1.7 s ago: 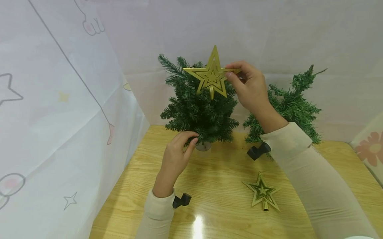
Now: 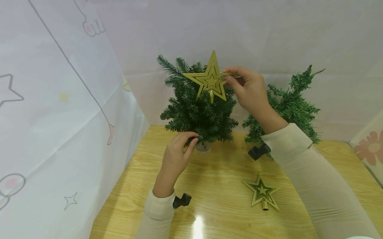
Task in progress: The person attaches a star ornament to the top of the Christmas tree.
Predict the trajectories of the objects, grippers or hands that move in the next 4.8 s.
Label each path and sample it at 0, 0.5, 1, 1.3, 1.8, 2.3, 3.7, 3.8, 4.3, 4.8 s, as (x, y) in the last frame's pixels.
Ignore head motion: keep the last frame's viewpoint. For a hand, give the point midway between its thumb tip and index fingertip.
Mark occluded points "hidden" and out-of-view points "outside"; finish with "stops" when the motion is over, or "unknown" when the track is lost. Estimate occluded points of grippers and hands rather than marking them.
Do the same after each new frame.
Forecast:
left hand: (193, 138) (193, 138) (192, 138) (192, 138) (192, 136) (193, 136) (231, 148) (234, 147) (244, 148) (245, 147)
right hand: (219, 75) (220, 74) (219, 72) (219, 72) (224, 71) (231, 72) (259, 99) (260, 101) (265, 115) (273, 131)

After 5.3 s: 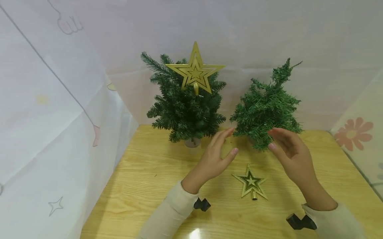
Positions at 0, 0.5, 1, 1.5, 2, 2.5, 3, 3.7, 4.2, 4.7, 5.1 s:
left hand: (231, 139) (232, 137) (236, 134) (237, 132) (239, 131) (239, 127) (237, 124) (237, 119) stops
right hand: (267, 138) (271, 149) (268, 156) (264, 157) (261, 158) (262, 158) (261, 158) (263, 158) (264, 158) (263, 158) (261, 159)

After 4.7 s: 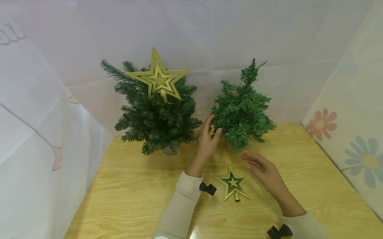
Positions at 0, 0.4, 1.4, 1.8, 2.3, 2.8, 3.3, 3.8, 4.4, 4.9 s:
right hand: (241, 159) (239, 161) (231, 174) (231, 178) (233, 181) stops

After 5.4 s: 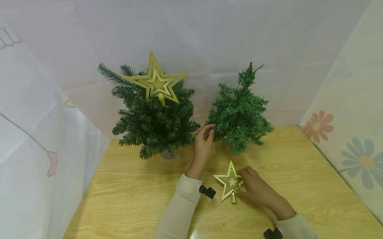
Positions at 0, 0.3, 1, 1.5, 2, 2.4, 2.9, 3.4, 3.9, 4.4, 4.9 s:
right hand: (231, 183) (230, 184) (230, 182) (230, 183) (230, 183) (230, 182) (230, 183) (231, 183) (232, 183) (236, 179) (238, 178)

